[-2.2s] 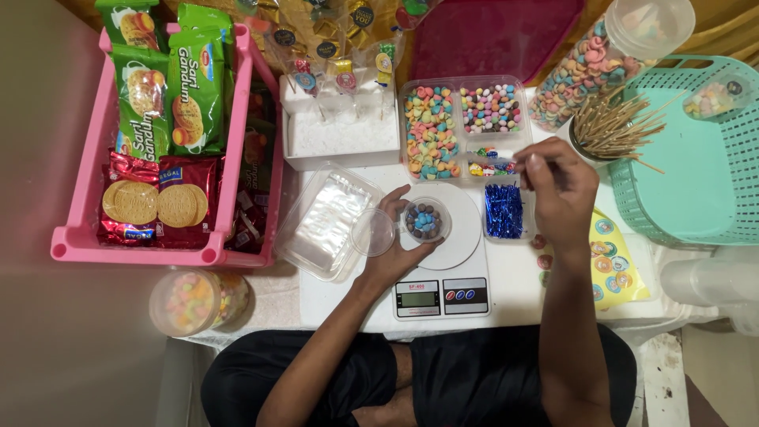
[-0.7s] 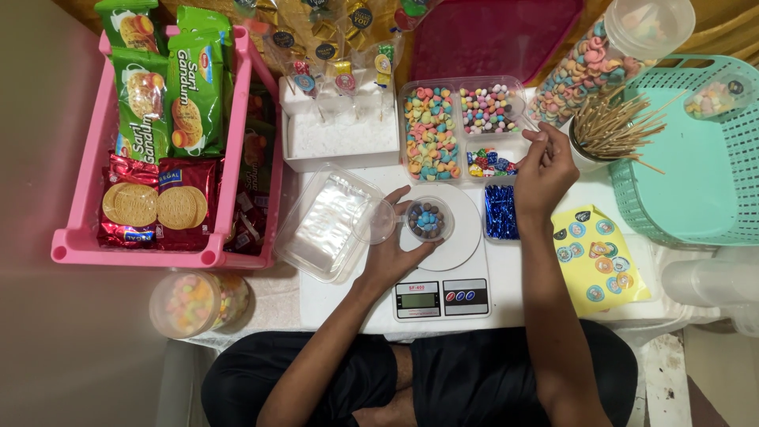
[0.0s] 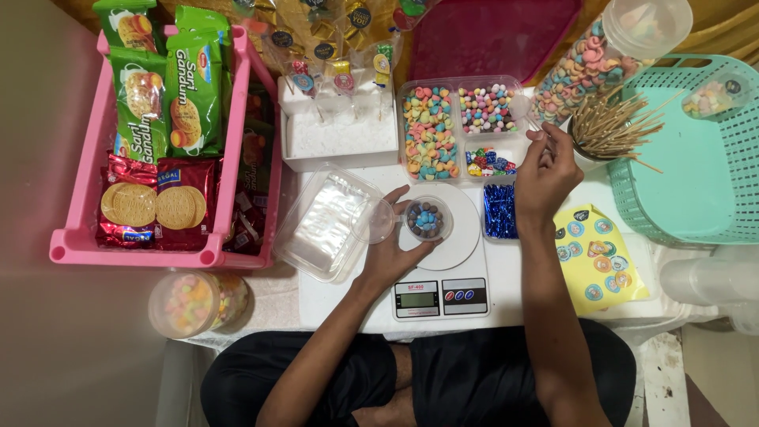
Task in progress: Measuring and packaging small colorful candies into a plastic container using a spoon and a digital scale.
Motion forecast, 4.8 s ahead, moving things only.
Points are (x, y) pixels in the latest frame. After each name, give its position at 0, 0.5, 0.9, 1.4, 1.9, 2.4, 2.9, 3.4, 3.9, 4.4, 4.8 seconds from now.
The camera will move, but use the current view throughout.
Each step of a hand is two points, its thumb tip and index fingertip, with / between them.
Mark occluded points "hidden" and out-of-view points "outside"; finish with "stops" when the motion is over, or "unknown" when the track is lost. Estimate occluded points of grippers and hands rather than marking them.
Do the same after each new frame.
clear plastic spoon: (531, 122) (533, 123) (528, 123) (530, 121) (533, 124) (533, 125) (492, 185) (469, 198) (508, 158) (511, 130) (522, 130)
right hand: (544, 135)/(543, 124) (547, 134)/(540, 125) (544, 134)/(540, 128) (545, 134)/(543, 128) (552, 133)/(549, 127) (568, 138)/(556, 133) (527, 168)/(511, 174) (501, 179)/(487, 185) (543, 141)/(522, 144) (525, 132)/(512, 126) (541, 132)/(527, 129)

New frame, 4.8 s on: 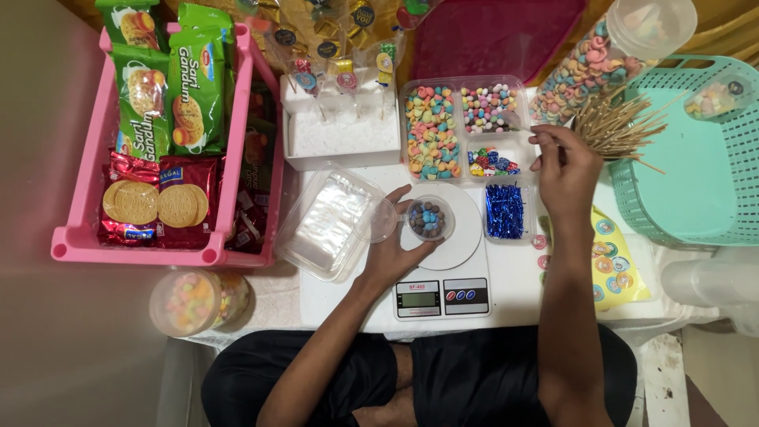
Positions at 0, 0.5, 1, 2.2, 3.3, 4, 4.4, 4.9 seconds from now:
clear plastic spoon: (525, 130) (524, 132) (535, 124) (526, 128) (518, 121) (496, 128) (501, 125) (489, 130)
right hand: (544, 132)/(530, 129) (544, 131)/(530, 130) (553, 128)/(539, 126) (557, 130)/(541, 129) (534, 130)/(523, 123) (510, 135)/(497, 132) (521, 132)/(509, 128) (494, 137)/(488, 132)

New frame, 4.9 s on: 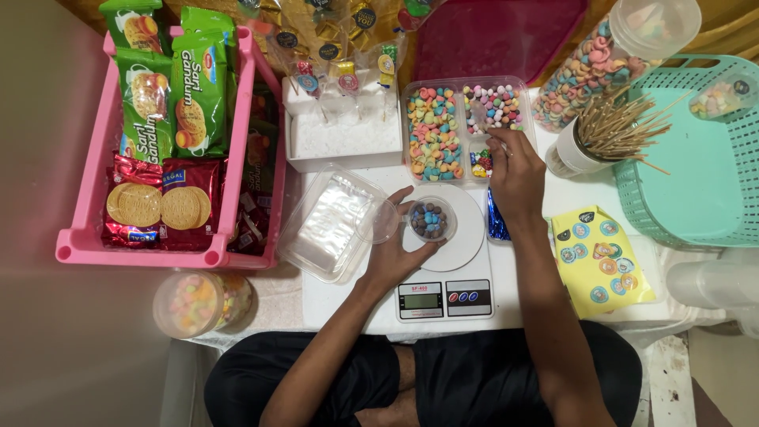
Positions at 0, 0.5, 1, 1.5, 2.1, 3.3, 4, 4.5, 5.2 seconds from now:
clear plastic spoon: (489, 130) (490, 130) (489, 132) (482, 133) (506, 131) (494, 132) (509, 123) (480, 189) (474, 201)
right hand: (493, 137)/(488, 132) (497, 138)/(490, 130) (495, 138)/(489, 133) (485, 141)/(482, 136) (533, 134)/(520, 129) (502, 140)/(496, 125) (531, 141)/(516, 123) (515, 188)/(495, 182) (510, 202)/(492, 195)

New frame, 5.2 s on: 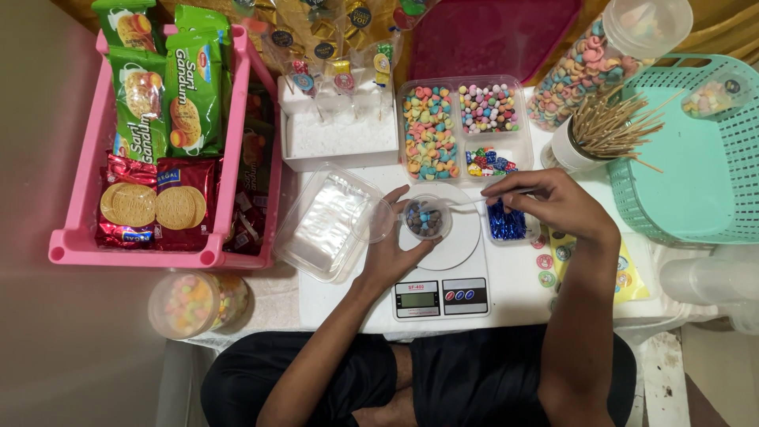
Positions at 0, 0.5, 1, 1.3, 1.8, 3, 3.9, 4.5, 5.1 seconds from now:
clear plastic spoon: (472, 200) (472, 198) (463, 196) (460, 191) (454, 189) (523, 122) (513, 128) (525, 127) (475, 182)
right hand: (508, 201)/(490, 194) (502, 199)/(499, 190) (490, 173)/(480, 176) (493, 167)/(482, 171) (482, 168)/(472, 172) (540, 133)/(529, 119) (542, 131)/(523, 128) (569, 132)/(546, 126) (521, 151)/(495, 163)

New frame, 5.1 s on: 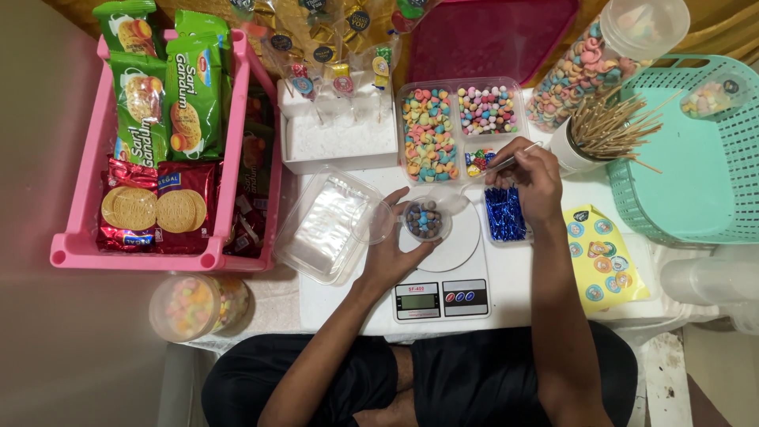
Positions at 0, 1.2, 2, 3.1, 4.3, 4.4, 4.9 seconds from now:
clear plastic spoon: (474, 181) (527, 119) (522, 118) stops
right hand: (520, 151)/(494, 162) (555, 129)/(540, 118) (541, 131)/(528, 116) (539, 126)/(525, 116) stops

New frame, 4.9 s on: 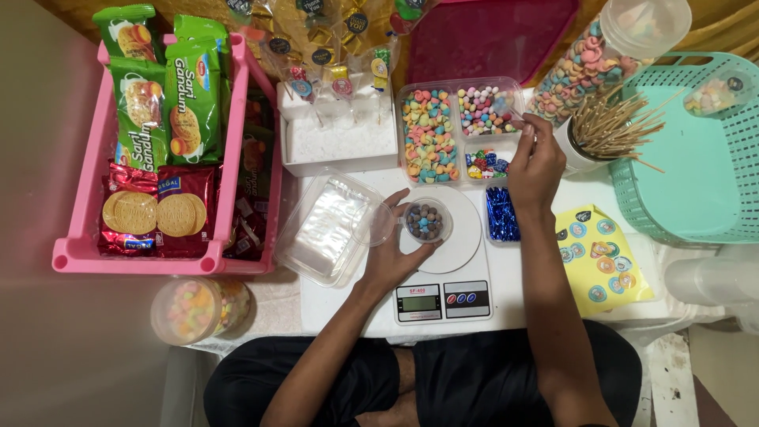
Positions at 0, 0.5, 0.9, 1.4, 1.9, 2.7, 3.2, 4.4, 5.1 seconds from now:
clear plastic spoon: (516, 116) (522, 116) (517, 122) (518, 120) (518, 125) (521, 124) (487, 155) (465, 206) (520, 121)
right hand: (533, 127)/(523, 117) (543, 129)/(534, 117) (530, 137)/(527, 125) (531, 136)/(526, 126) (531, 141)/(526, 133) (535, 139)/(530, 129) (517, 165)/(508, 152) (491, 206)/(483, 199) (544, 130)/(536, 120)

